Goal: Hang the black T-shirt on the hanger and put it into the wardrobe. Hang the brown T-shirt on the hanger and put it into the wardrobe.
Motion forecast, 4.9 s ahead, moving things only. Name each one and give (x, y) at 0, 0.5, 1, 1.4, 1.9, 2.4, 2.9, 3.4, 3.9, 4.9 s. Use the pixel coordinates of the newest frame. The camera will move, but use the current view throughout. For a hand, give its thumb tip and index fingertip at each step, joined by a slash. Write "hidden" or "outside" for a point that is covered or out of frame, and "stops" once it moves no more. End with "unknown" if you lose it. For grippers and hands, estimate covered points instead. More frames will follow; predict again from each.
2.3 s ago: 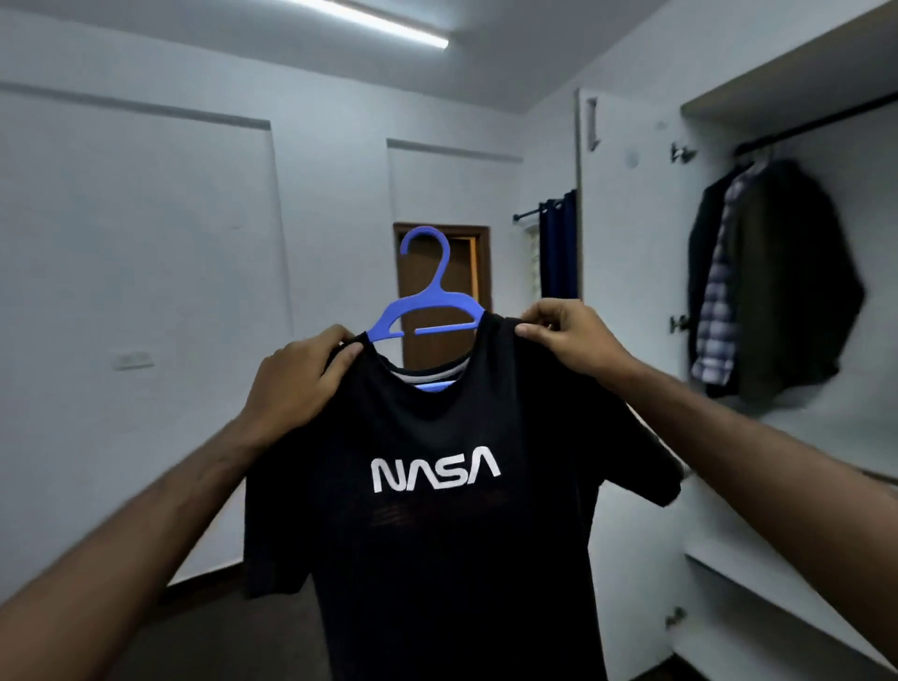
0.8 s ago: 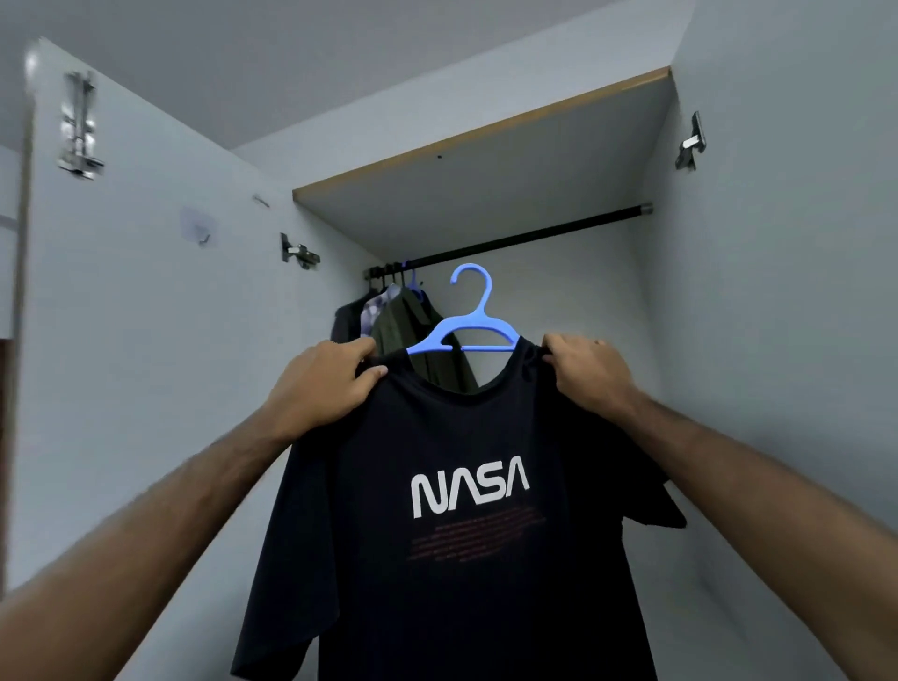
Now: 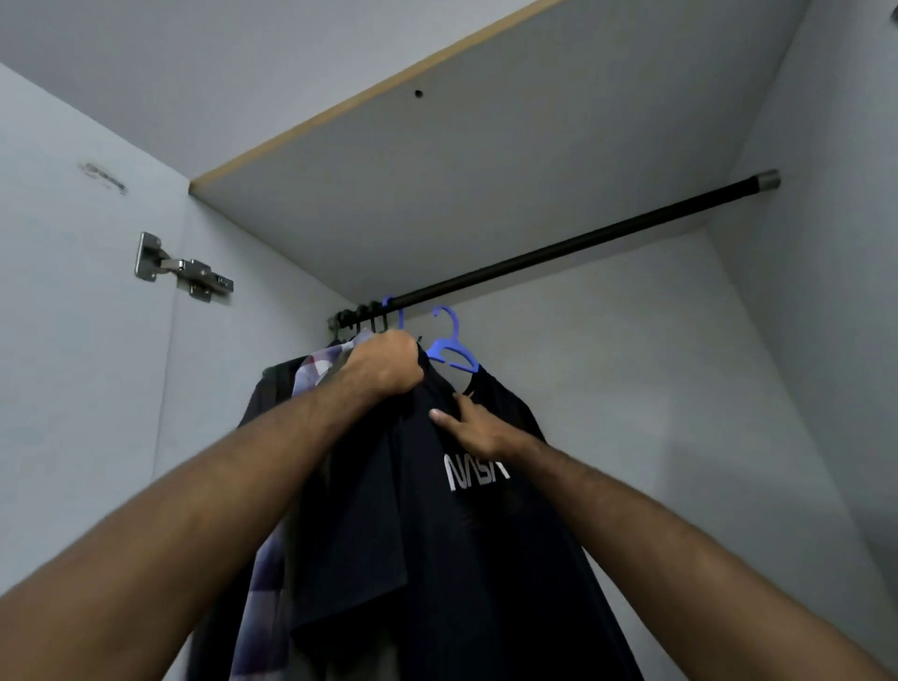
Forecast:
black NASA T-shirt: (470, 527) (446, 492) (450, 521) (460, 504) hidden hidden hidden hidden hidden hidden
blue plastic hanger: (452, 345) (419, 323) (436, 341) (437, 345) hidden hidden hidden hidden hidden hidden
left hand: (409, 361)/(401, 361) (395, 331)/(382, 331) (394, 349)/(378, 339) (205, 431)/(183, 378) unknown
right hand: (423, 407)/(451, 399) (397, 381)/(413, 365) (415, 415)/(422, 392) (266, 451)/(268, 393) unknown

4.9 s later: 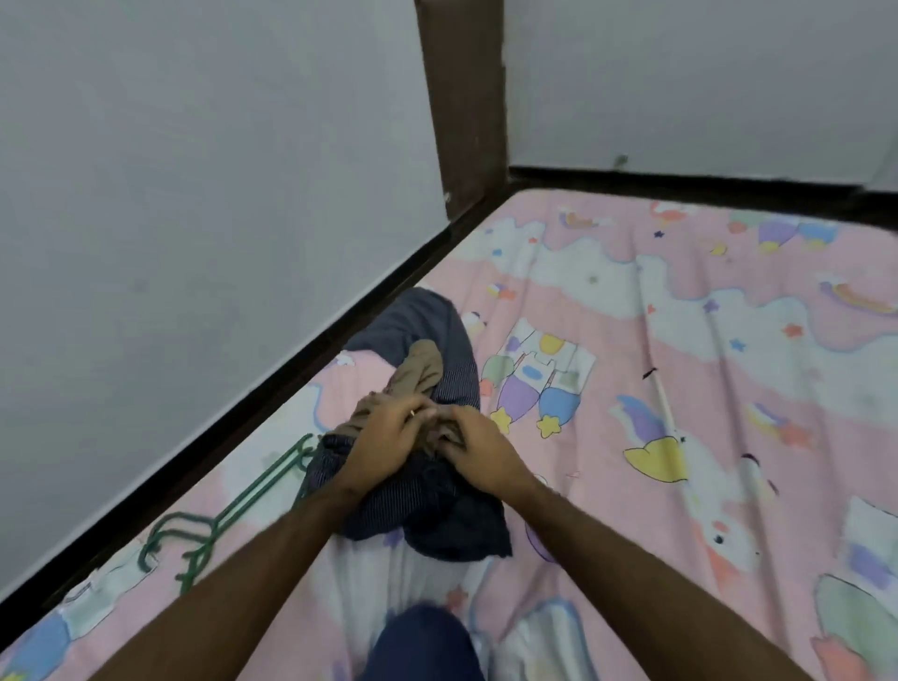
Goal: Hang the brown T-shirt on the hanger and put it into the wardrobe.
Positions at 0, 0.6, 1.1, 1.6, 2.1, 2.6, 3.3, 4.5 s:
brown T-shirt with orange print: (410, 393) (647, 411) outside (766, 540) (786, 468) (857, 363) (705, 413) (699, 512)
left hand: (433, 411)/(438, 416) (664, 355)/(611, 313) unknown
right hand: (431, 445)/(425, 425) outside unknown

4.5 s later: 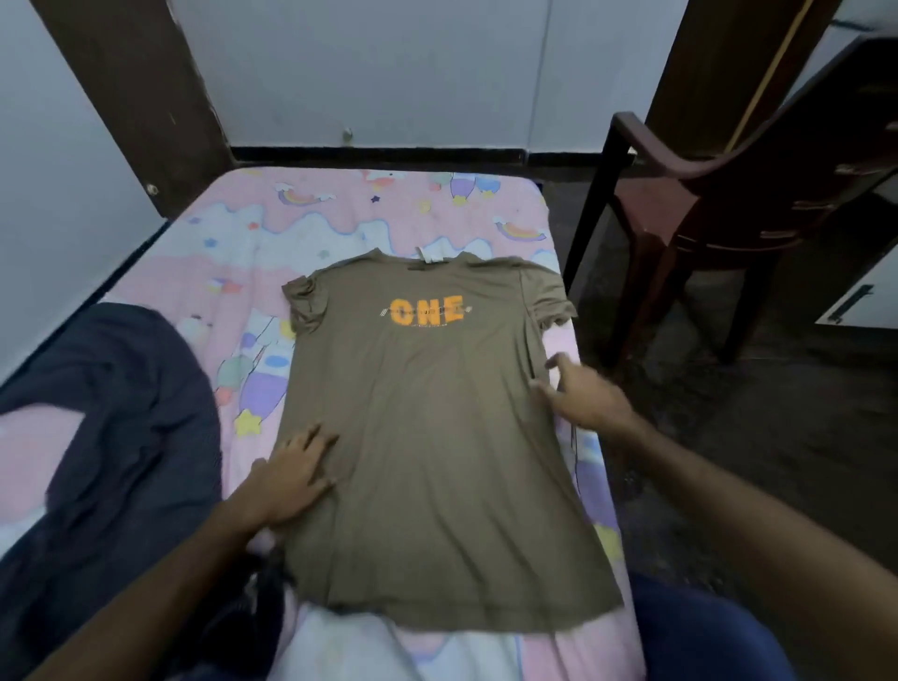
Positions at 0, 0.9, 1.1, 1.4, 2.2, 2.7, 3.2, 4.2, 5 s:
brown T-shirt with orange print: (435, 435) (430, 447) (432, 446) (434, 431) (429, 452) (432, 441) (432, 441) (432, 441) (429, 375)
green plastic hanger: hidden outside outside outside outside outside outside (442, 379) (434, 208)
left hand: (338, 480)/(330, 435) (243, 584)/(253, 549) (311, 645)/(326, 548) (302, 615)/(302, 576) (270, 631)/(267, 622) outside outside (341, 353)/(376, 348) (393, 275)/(383, 268)
right hand: (536, 384)/(556, 370) (618, 559)/(613, 530) (478, 639)/(487, 583) (457, 591)/(455, 581) (437, 594)/(438, 579) outside/(76, 677) outside (503, 326)/(485, 328) (494, 215)/(493, 201)

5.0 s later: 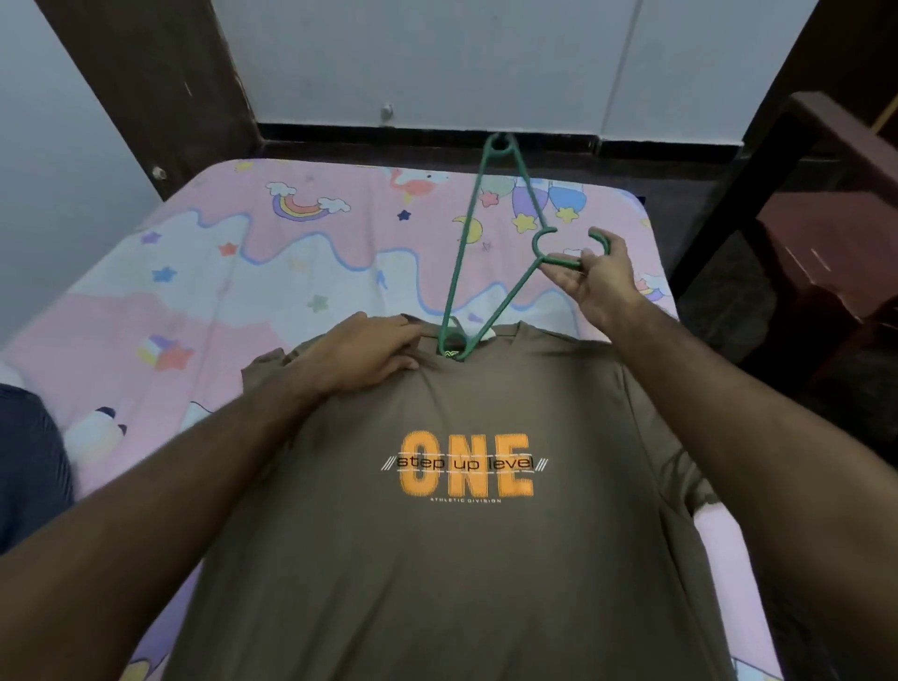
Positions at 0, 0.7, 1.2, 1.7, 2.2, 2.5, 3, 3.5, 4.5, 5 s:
brown T-shirt with orange print: (463, 527) (461, 513) (464, 501) outside hidden hidden hidden hidden hidden hidden
green plastic hanger: (494, 256) (501, 295) (500, 236) hidden hidden hidden hidden hidden hidden hidden
left hand: (417, 362)/(400, 353) (361, 350)/(355, 341) (376, 304)/(394, 291) outside/(97, 5) unknown
right hand: (589, 264)/(588, 240) (538, 232)/(518, 249) (510, 134)/(490, 150) unknown

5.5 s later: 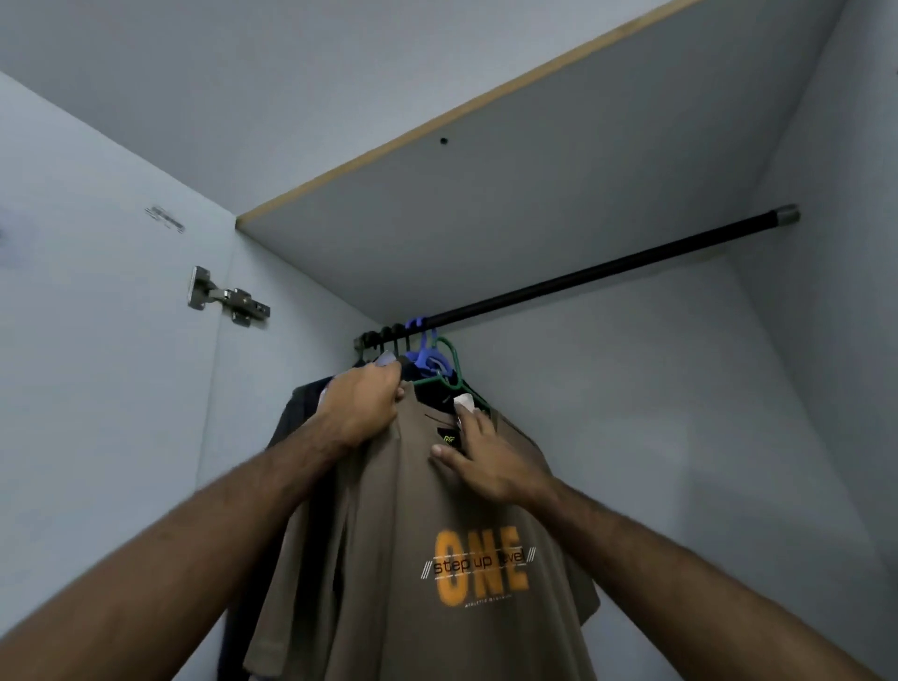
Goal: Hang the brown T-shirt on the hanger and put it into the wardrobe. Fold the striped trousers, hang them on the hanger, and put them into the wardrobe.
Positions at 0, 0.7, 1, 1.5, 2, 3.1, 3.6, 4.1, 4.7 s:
brown T-shirt with orange print: (456, 555) (443, 498) (447, 477) (426, 500) (432, 543) stops
green plastic hanger: (452, 382) (457, 364) (457, 348) (461, 360) (466, 364) hidden hidden hidden hidden
left hand: (397, 384)/(391, 373) (423, 353)/(423, 350) (419, 344)/(416, 335) (424, 364)/(423, 349) (391, 423)/(366, 384) unknown
right hand: (431, 445)/(457, 399) (431, 392)/(450, 380) (432, 381)/(451, 368) (431, 413)/(442, 396) (403, 422)/(410, 378) unknown

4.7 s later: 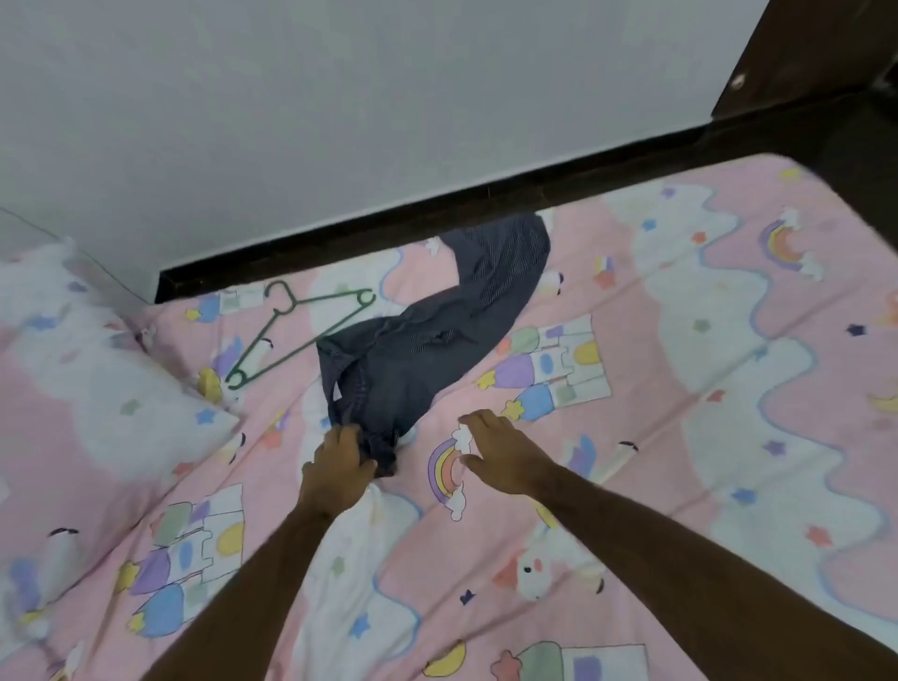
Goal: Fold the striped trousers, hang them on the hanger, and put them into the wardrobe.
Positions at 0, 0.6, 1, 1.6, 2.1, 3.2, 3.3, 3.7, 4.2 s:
dark striped trousers: (428, 337) (437, 338) (606, 344) (634, 350) (629, 354) outside outside outside hidden
left hand: (370, 464)/(356, 435) (386, 415)/(387, 388) (570, 442)/(577, 425) (679, 483)/(691, 455) (688, 469)/(702, 451) unknown
right hand: (464, 454)/(463, 419) (407, 435)/(405, 417) (725, 440)/(705, 408) (772, 561)/(773, 527) (752, 532)/(776, 529) unknown

